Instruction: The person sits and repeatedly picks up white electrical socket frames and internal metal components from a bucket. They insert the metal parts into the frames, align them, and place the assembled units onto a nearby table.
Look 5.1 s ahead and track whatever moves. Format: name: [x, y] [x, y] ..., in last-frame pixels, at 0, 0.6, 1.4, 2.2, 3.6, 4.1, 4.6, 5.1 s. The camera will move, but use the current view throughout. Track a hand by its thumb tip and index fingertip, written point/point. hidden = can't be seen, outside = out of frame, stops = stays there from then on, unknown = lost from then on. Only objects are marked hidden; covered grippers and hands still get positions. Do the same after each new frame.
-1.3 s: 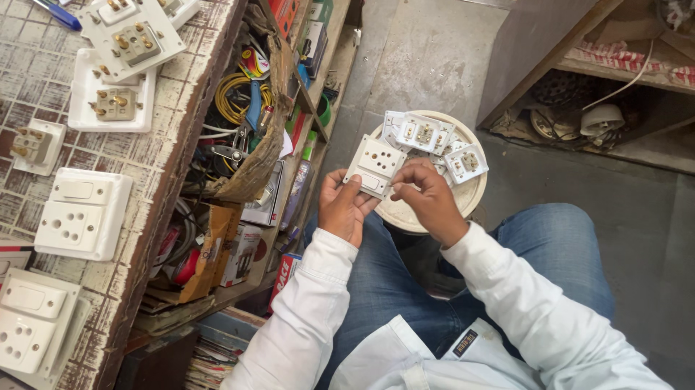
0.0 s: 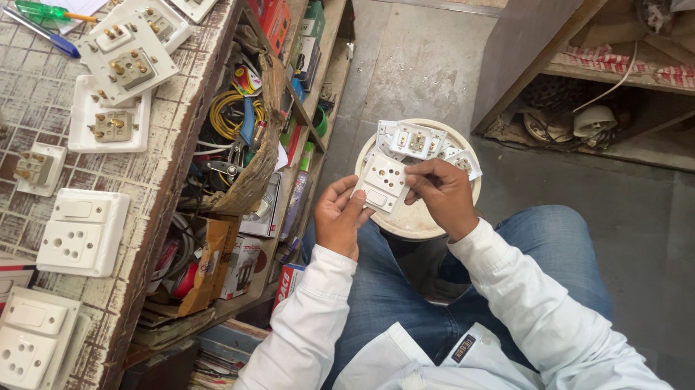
white switch and socket plate: [382, 182] [395, 181] [376, 192] [377, 187] [369, 181] stops
left hand: [361, 193]/[356, 179] [387, 210]/[386, 180] [358, 198]/[359, 191] [360, 197]/[360, 189] [356, 193]/[353, 185] stops
right hand: [410, 178]/[408, 172] [422, 166]/[427, 158] [425, 199]/[422, 198] [414, 211]/[420, 206] [379, 200]/[387, 191] [379, 209]/[376, 197] [380, 210]/[378, 197] [381, 209]/[382, 202]

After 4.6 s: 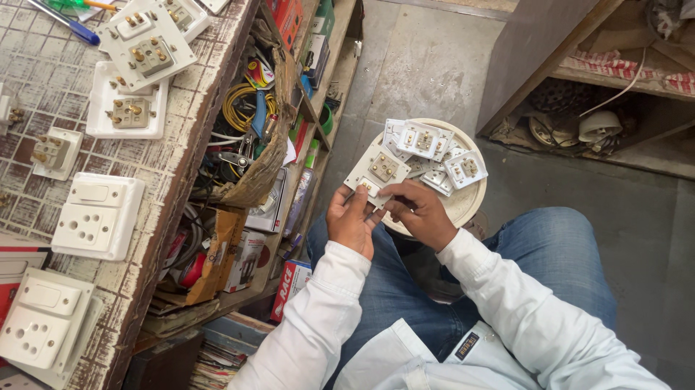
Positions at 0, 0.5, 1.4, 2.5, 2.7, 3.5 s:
white switch and socket plate: [377, 175] [378, 176] [365, 173] [386, 193] [393, 203] [398, 209]
left hand: [361, 187]/[359, 181] [362, 188]/[361, 182] [351, 186]/[349, 180] [374, 197]/[373, 186] [382, 199]/[381, 189] [388, 203]/[387, 194]
right hand: [389, 206]/[388, 193] [390, 205]/[391, 198] [434, 182]/[431, 179] [420, 165]/[422, 165] [405, 179]/[405, 174] [400, 197]/[396, 190]

